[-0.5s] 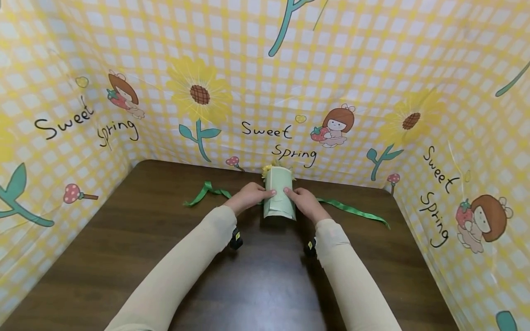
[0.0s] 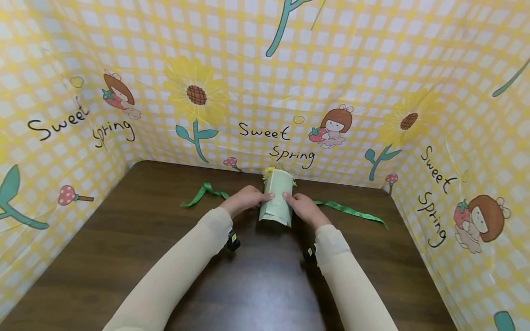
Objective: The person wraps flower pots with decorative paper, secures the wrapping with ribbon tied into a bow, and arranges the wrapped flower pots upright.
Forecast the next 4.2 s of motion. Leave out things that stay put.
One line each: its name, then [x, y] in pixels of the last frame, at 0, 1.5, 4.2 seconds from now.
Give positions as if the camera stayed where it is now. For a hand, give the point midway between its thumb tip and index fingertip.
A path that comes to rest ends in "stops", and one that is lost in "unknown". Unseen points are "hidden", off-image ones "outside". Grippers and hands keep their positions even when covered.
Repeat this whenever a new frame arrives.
flowers wrapped in pale green paper: [277, 197] [266, 225] [270, 220]
green satin ribbon: [331, 204] [331, 204] [321, 233]
left hand: [262, 200] [251, 235] [267, 219]
right hand: [279, 195] [257, 230] [261, 231]

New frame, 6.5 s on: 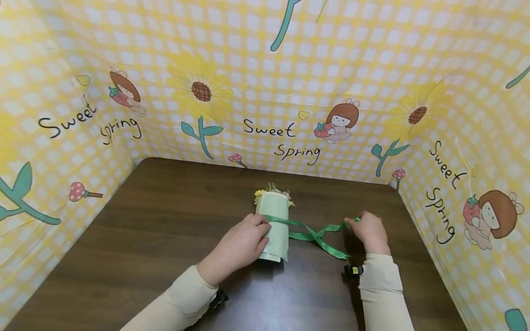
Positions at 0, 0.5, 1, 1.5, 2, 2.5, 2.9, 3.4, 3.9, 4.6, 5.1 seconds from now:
green satin ribbon: [300, 226] [301, 226] [241, 208] [273, 215] [275, 216] [273, 218] [274, 220] [275, 223] [277, 225] [272, 221] [276, 223]
left hand: [261, 233] [261, 233] [259, 233] [260, 231] [258, 218] [257, 219] [258, 221] [261, 223] stops
right hand: [342, 218] [337, 206] [211, 179] [270, 212] [273, 223] [274, 225] [274, 224] [275, 221] [272, 217] [264, 224] [266, 228]

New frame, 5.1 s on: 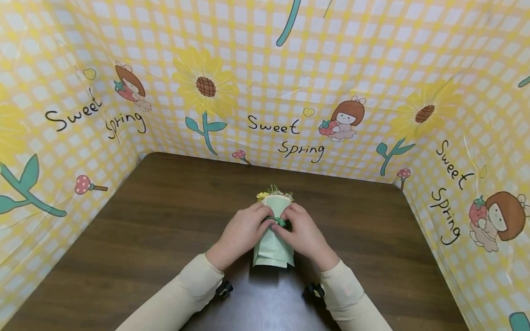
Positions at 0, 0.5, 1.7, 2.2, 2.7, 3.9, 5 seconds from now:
left hand: [265, 219] [264, 218] [259, 218] [257, 217] [257, 217] [255, 217] [252, 216]
right hand: [269, 225] [280, 219] [281, 215] [282, 216] [285, 216] [288, 221] [293, 216]

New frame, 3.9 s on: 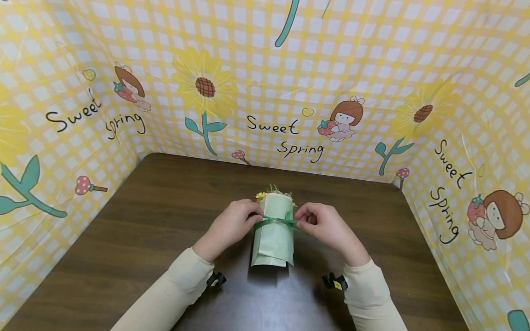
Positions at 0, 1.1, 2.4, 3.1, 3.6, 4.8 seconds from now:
right hand: [288, 221] [292, 216] [309, 227] [319, 224] [320, 228] [292, 227]

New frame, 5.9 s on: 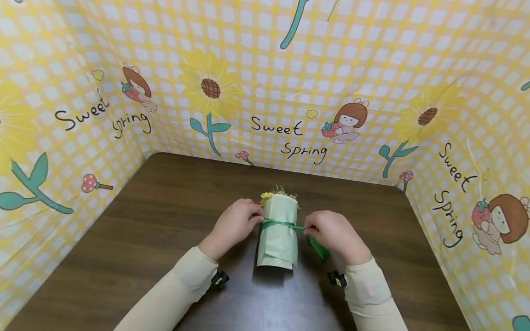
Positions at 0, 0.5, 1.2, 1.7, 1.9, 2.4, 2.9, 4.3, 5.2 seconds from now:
green satin ribbon: [281, 223] [281, 223] [284, 224] [285, 224] [285, 223] [286, 224] [293, 217] [280, 220] [281, 218]
left hand: [256, 218] [260, 218] [268, 215] [270, 209] [270, 210] [274, 212] [275, 219] [258, 207] [235, 198]
right hand: [296, 233] [293, 235] [312, 235] [328, 235] [330, 234] [328, 226] [273, 180] [279, 213] [283, 212]

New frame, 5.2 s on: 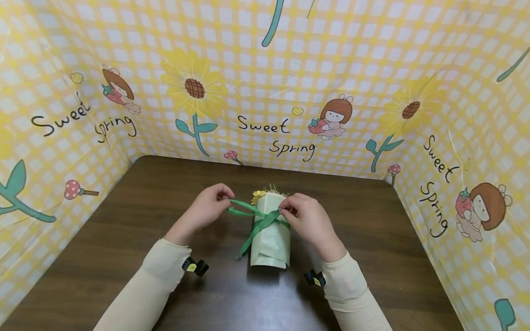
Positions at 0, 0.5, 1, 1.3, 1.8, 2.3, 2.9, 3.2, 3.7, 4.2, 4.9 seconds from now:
green satin ribbon: [270, 217] [270, 217] [273, 216] [272, 216] [279, 220] stops
left hand: [223, 199] [224, 205] [253, 213] [250, 210] [268, 235] [263, 214] stops
right hand: [272, 211] [272, 210] [272, 210] [272, 210] [271, 210] [271, 210] [272, 208] [293, 207] [282, 209] [270, 216] [271, 218]

